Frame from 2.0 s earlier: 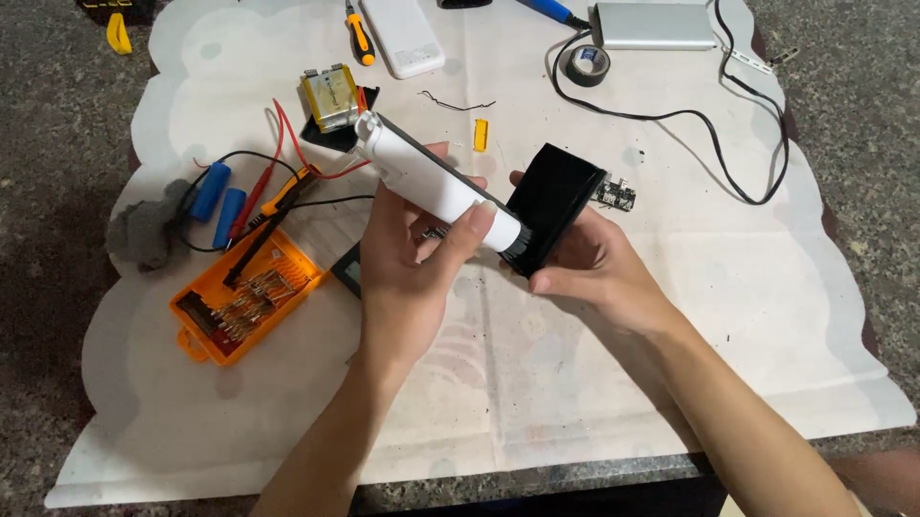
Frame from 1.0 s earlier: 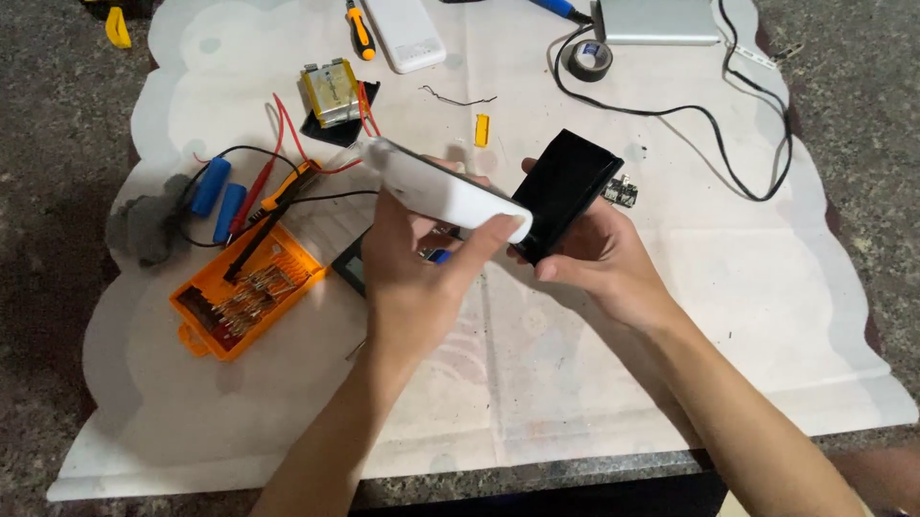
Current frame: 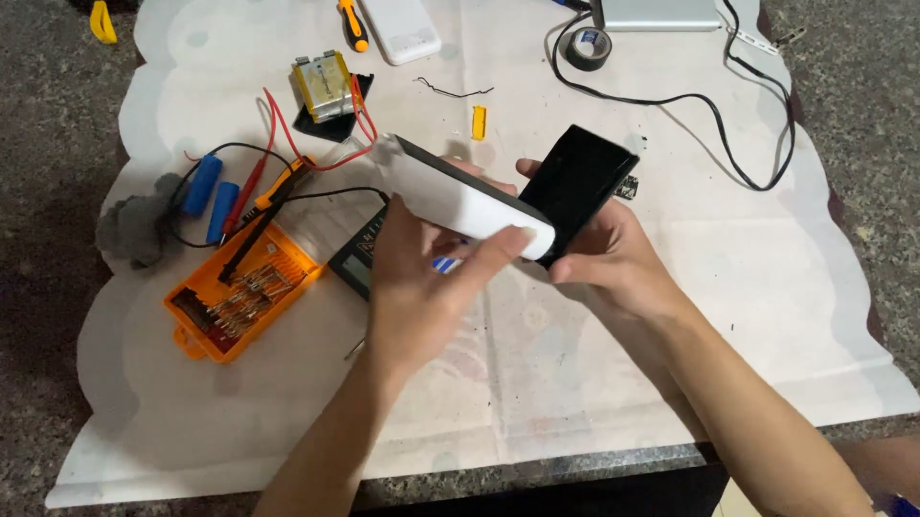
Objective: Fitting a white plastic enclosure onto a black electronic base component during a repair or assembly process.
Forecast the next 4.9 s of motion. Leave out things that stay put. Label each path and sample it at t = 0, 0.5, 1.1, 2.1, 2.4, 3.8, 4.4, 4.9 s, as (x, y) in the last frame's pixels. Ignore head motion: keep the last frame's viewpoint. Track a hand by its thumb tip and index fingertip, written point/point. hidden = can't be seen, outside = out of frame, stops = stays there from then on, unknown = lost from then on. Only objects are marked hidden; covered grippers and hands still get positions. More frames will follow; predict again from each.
white cleaning brush with grey bristles: (464, 198) (460, 197) (450, 186) (464, 191) (453, 187) (470, 191) (455, 176) (453, 173)
left hand: (522, 236)/(481, 173) (516, 238)/(476, 181) (494, 212)/(456, 157) (535, 236)/(461, 159) (527, 233)/(458, 162) (532, 235)/(486, 177) (512, 213)/(459, 157) (501, 207)/(459, 146)

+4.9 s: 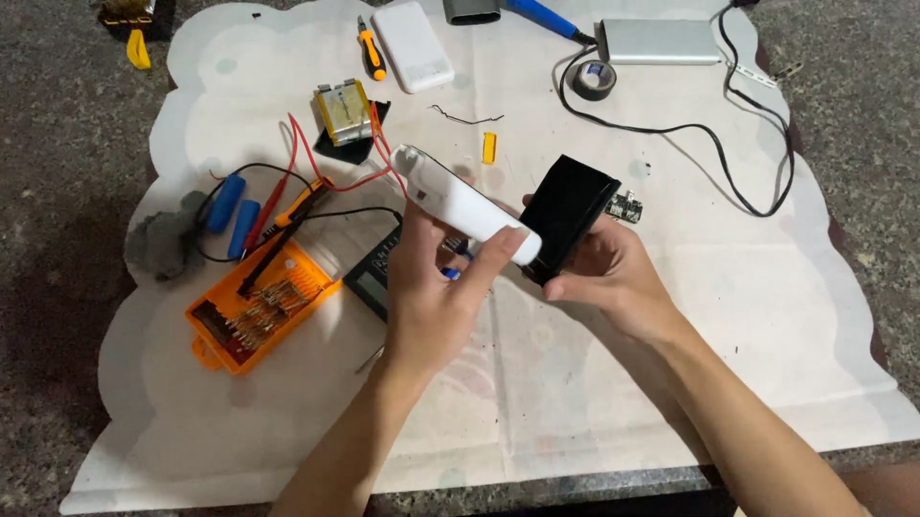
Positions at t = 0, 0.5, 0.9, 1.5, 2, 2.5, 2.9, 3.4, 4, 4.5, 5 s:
white cleaning brush with grey bristles: (464, 204) (468, 208) (469, 207) (476, 206) (485, 218) (478, 210) (456, 201) (426, 194) (478, 227) (404, 192) (398, 191)
black plastic casing: (568, 214) (571, 213) (572, 214) (566, 216) (573, 217) (572, 221) (576, 218) (580, 213) (584, 204) (582, 220) (579, 231)
left hand: (510, 237)/(470, 178) (519, 242)/(473, 177) (523, 245)/(475, 178) (528, 251)/(482, 179) (542, 255)/(481, 190) (531, 252)/(478, 181) (503, 224)/(464, 178) (463, 212)/(426, 158) (527, 246)/(480, 186) (445, 210)/(401, 161) (432, 200)/(402, 167)
right hand: (544, 287)/(540, 220) (544, 285)/(543, 228) (545, 284)/(541, 230) (539, 283)/(530, 227) (549, 287)/(530, 213) (548, 290)/(532, 217) (548, 290)/(532, 205) (555, 285)/(537, 218) (553, 277)/(551, 210) (537, 290)/(544, 187) (535, 295)/(547, 202)

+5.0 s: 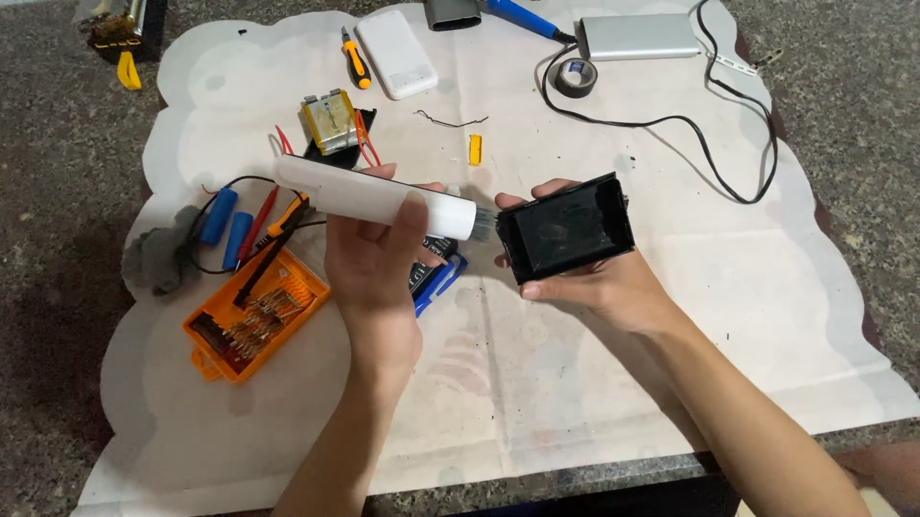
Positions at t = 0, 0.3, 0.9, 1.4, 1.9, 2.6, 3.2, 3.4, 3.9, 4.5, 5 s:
white cleaning brush with grey bristles: (382, 198) (388, 199) (390, 199) (386, 200) (391, 200) (472, 209) (494, 215) (479, 199) (485, 214) (491, 214) (478, 205)
black plastic casing: (565, 228) (562, 234) (562, 236) (556, 235) (535, 251) (533, 244) (535, 251) stops
left hand: (416, 206)/(386, 174) (418, 210)/(392, 175) (419, 209)/(395, 176) (418, 208)/(393, 177) (425, 207)/(396, 178) (516, 250)/(451, 176) (522, 274)/(493, 201) (515, 254)/(477, 178) (511, 271)/(476, 192) (515, 271)/(479, 189) (507, 258)/(465, 183)
right hand: (525, 295)/(532, 202) (522, 299)/(526, 208) (519, 303)/(524, 207) (528, 311)/(514, 206) (529, 313)/(488, 224) (556, 255)/(513, 295) (551, 254)/(512, 296) (547, 260)/(514, 309) (546, 258)/(514, 308) (544, 255)/(513, 304) (546, 255)/(522, 316)

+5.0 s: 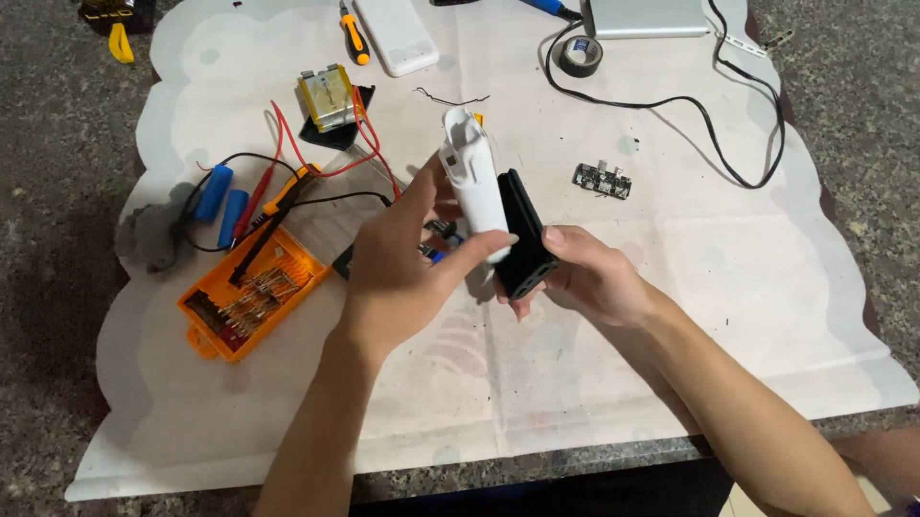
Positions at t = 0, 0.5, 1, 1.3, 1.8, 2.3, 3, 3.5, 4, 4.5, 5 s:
white cleaning brush with grey bristles: (474, 184) (493, 187) (475, 189) (486, 190) (479, 181) (480, 186) (493, 200) (458, 192) (462, 200) (428, 174) (430, 174)
left hand: (503, 239)/(461, 161) (513, 242)/(477, 170) (505, 236)/(466, 163) (520, 251)/(475, 173) (508, 240)/(468, 164) (514, 244)/(466, 187) (524, 260)/(481, 178) (505, 234)/(450, 179) (496, 249)/(472, 172) (475, 212)/(426, 149) (448, 194)/(447, 144)
right hand: (543, 236)/(517, 299) (539, 233)/(513, 291) (539, 233)/(506, 281) (549, 225)/(508, 269) (542, 232)/(510, 285) (544, 227)/(509, 279) (545, 233)/(506, 274) (546, 233)/(509, 275) (541, 234)/(481, 227) (554, 224)/(513, 272) (561, 227)/(513, 278)

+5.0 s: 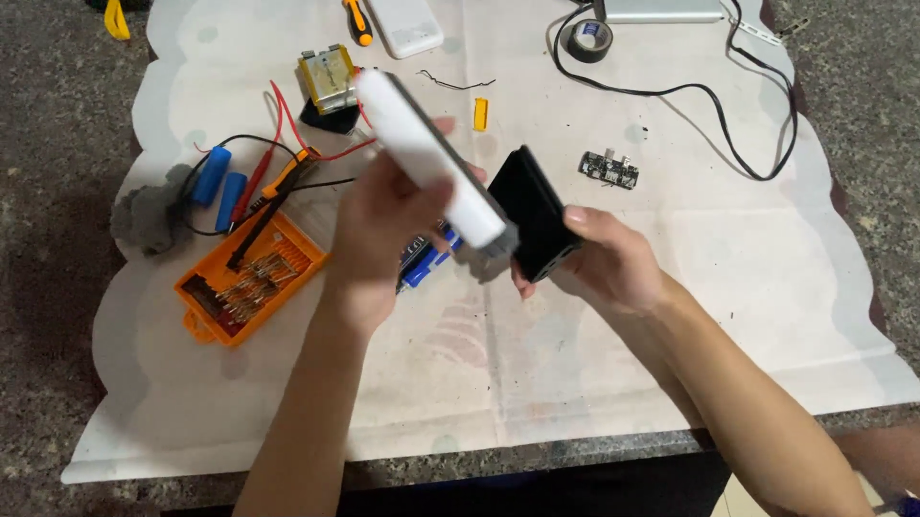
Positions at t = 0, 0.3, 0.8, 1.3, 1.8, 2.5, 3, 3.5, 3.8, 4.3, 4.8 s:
white cleaning brush with grey bristles: (434, 161) (424, 172) (416, 203) (438, 213) (446, 212) (435, 170) (456, 169) (451, 174) (459, 167) (456, 166) (502, 188)
black plastic casing: (533, 211) (529, 225) (552, 230) (544, 218) (522, 212) (524, 189) (510, 198) (521, 193) (520, 195) (514, 198) (525, 242)
left hand: (452, 181)/(451, 130) (406, 173)/(454, 131) (484, 210)/(461, 210) (491, 225)/(482, 209) (479, 235)/(474, 205) (494, 200)/(430, 146) (498, 192)/(457, 153) (473, 176)/(458, 169) (510, 208)/(459, 135) (505, 213)/(465, 136) (530, 239)/(491, 145)
right hand: (567, 217)/(517, 269) (561, 226)/(522, 276) (596, 188)/(518, 245) (598, 172)/(492, 216) (493, 278)/(499, 197) (513, 257)/(497, 224) (508, 257)/(499, 252) (526, 252)/(502, 241) (526, 249)/(491, 232) (544, 224)/(497, 239) (538, 215)/(503, 261)

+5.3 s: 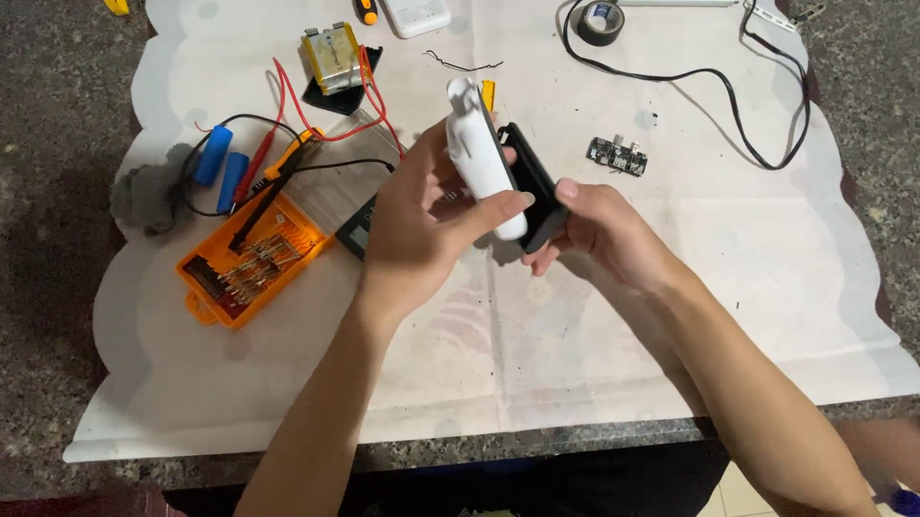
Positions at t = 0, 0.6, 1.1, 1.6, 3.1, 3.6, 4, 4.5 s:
white cleaning brush with grey bristles: (483, 158) (438, 141) (476, 164) (463, 148) (418, 153) (445, 158) stops
black plastic casing: (533, 190) (542, 171) (548, 179) (545, 178) (551, 158) (530, 183) (525, 188) (526, 194)
left hand: (523, 198)/(495, 134) (485, 167)/(431, 114) (532, 201)/(480, 132) (495, 183)/(457, 88) (464, 177)/(387, 105) (486, 178)/(408, 120) (481, 178)/(440, 118) (476, 175)/(456, 118)
right hand: (558, 187)/(522, 232) (585, 174)/(530, 218) (581, 192)/(567, 260) (590, 192)/(565, 259) (594, 191)/(514, 177) (575, 223)/(512, 152) (552, 206)/(518, 150) (553, 199)/(520, 148)

